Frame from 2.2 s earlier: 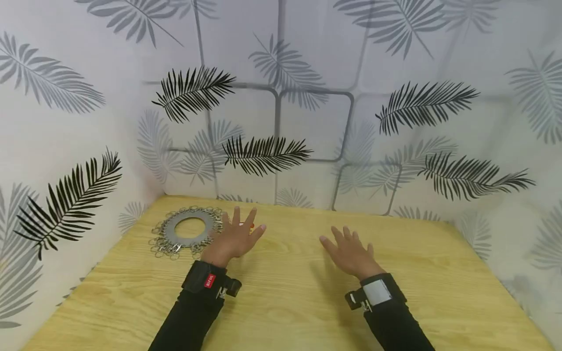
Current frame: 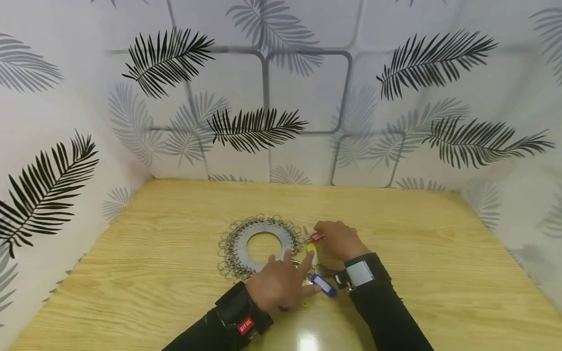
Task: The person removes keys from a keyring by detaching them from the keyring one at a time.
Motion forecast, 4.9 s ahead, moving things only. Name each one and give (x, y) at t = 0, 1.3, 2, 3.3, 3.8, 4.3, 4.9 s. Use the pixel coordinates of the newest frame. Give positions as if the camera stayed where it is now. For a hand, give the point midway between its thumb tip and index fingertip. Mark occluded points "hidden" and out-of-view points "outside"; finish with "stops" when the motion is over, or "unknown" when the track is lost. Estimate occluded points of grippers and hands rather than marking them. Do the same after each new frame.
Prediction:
key with red tag: (315, 237) (312, 248) (314, 250) (311, 246) stops
key with yellow tag: (312, 253) hidden (326, 267) stops
left hand: (314, 262) (294, 257) (292, 262) (299, 237) stops
right hand: (315, 232) (310, 245) (314, 244) (301, 230) stops

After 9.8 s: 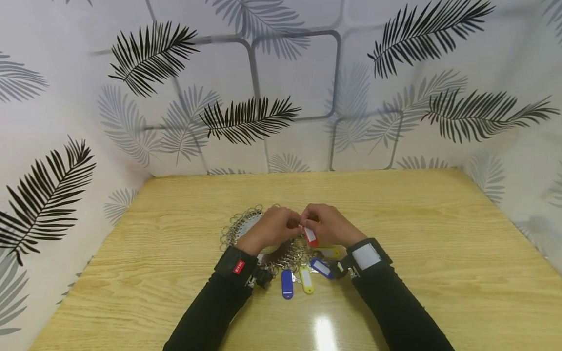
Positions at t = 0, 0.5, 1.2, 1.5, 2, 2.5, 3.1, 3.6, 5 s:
key with red tag: (311, 236) (311, 236) (311, 237) (312, 236) (310, 236) (312, 235) (313, 235) (319, 233) (427, 221)
left hand: (304, 224) (300, 226) (301, 224) (302, 224) (299, 223) (301, 222) (303, 222) (302, 223) (302, 237)
right hand: (302, 219) (302, 219) (301, 220) (302, 219) (300, 220) (302, 218) (303, 219) (311, 216) (392, 196)

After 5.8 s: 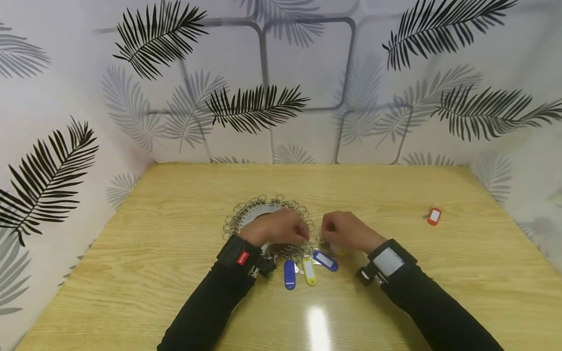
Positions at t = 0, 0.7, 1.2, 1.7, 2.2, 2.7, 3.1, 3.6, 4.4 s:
key with yellow tag: (327, 246) (321, 236) (311, 222) (312, 222) (312, 221) (313, 219) (314, 219) (313, 218) (309, 219)
left hand: (306, 237) (305, 236) (304, 222) (303, 219) (301, 214) stops
right hand: (322, 231) (316, 227) (303, 210) (301, 209) (301, 208) (303, 205) stops

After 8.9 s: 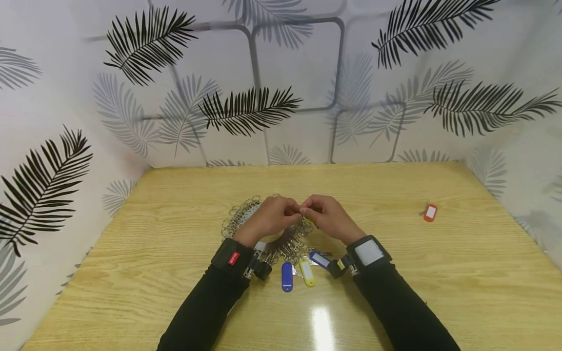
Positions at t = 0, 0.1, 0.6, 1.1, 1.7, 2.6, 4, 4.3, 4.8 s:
key with yellow tag: (308, 221) (309, 221) (308, 220) (308, 221) (309, 220) (309, 220) (405, 208) (411, 211) (411, 208)
left hand: (302, 213) (302, 213) (303, 213) (302, 215) (302, 216) (303, 210) (301, 203) (302, 209) (288, 231)
right hand: (301, 208) (301, 208) (302, 208) (302, 208) (302, 208) (302, 206) (400, 199) (407, 204) (406, 192)

